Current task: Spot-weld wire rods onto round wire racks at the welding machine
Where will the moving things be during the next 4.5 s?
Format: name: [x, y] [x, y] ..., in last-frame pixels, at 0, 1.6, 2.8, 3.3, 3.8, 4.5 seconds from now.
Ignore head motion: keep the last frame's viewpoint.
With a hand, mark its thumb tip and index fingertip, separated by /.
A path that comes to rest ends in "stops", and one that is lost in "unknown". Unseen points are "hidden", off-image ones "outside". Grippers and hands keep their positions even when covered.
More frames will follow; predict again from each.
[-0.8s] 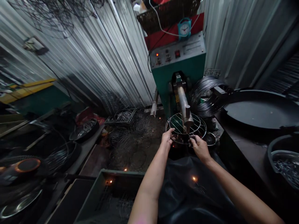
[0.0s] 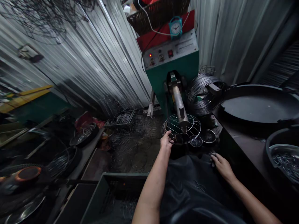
dark-handled pliers: hidden hidden hidden hidden [269, 194] [243, 132]
left hand: [171, 130]/[168, 134] [173, 132]/[169, 138] [165, 152]/[165, 153] [165, 147]/[166, 149] [171, 132]/[173, 138] [174, 132]/[173, 136]
right hand: [210, 155]/[209, 155] [188, 141]/[184, 139] unknown

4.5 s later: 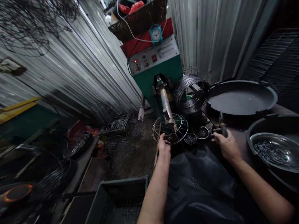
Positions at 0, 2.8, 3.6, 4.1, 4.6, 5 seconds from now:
black leather sheet: [199, 182] [198, 188] [196, 187] [197, 182] [199, 187] [199, 186]
right hand: [211, 136]/[211, 134] [189, 171]/[190, 172] [199, 186]/[198, 184] [194, 185]/[193, 187] unknown

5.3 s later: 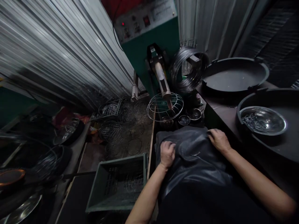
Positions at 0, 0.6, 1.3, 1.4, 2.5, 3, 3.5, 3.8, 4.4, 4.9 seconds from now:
black leather sheet: [192, 156] [190, 154] [191, 155] [192, 154] [185, 150] stops
left hand: [174, 149]/[176, 145] [189, 173]/[192, 166] [189, 157]/[191, 151] [191, 150]/[193, 146] [200, 137]/[198, 133] [147, 111]/[148, 115] [154, 108]/[152, 113] [154, 109]/[152, 113] [160, 112]/[159, 114] [159, 111]/[157, 117]
right hand: [208, 135]/[206, 134] [193, 158]/[191, 160] [201, 151]/[200, 150] [199, 153]/[197, 152] [204, 138]/[201, 138] [204, 139]/[202, 137] [204, 137]/[205, 140] [204, 138]/[203, 140] [191, 124]/[190, 125] [173, 114]/[173, 115]

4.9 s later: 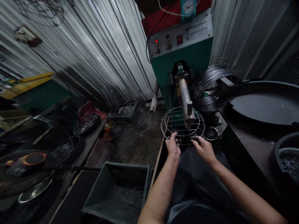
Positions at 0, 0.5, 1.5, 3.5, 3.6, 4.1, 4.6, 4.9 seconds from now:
left hand: [176, 131]/[172, 137] [177, 132]/[173, 136] [176, 129]/[173, 136] [168, 126]/[164, 130] [167, 127]/[164, 131] [167, 128]/[164, 132] stops
right hand: [192, 140]/[191, 140] [192, 140]/[191, 139] [192, 137]/[191, 136] [205, 145]/[203, 144] [196, 140]/[194, 140] [191, 140]/[190, 138] [193, 138]/[191, 138] [193, 135]/[191, 135]

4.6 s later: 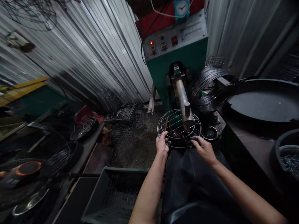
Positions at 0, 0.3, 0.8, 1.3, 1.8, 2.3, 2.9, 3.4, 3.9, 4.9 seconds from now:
left hand: [167, 131]/[163, 135] [168, 130]/[164, 134] [168, 130]/[165, 135] [169, 132]/[167, 138] [173, 133]/[170, 139] [172, 132]/[168, 138] [173, 133]/[169, 138] [173, 131]/[169, 137] [160, 129]/[163, 134] [167, 130]/[163, 134]
right hand: [192, 140]/[190, 139] [191, 137]/[190, 137] [211, 153]/[209, 151] [212, 160]/[212, 159] [201, 143]/[197, 140] [191, 142]/[188, 140] [191, 139]/[189, 139] [191, 137]/[189, 136] [210, 147]/[206, 144] [188, 140]/[187, 140]

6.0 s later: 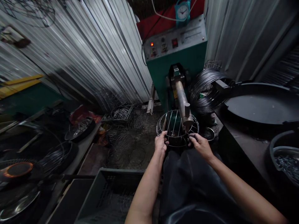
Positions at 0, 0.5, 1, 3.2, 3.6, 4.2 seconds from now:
steel bowl of short wire pieces: [287, 164] [287, 164] [287, 164] [287, 164] outside outside
left hand: [167, 130]/[163, 134] [166, 130]/[163, 135] [166, 132]/[165, 137] [205, 208]/[209, 195] [203, 205]/[208, 195] [208, 204]/[212, 196]

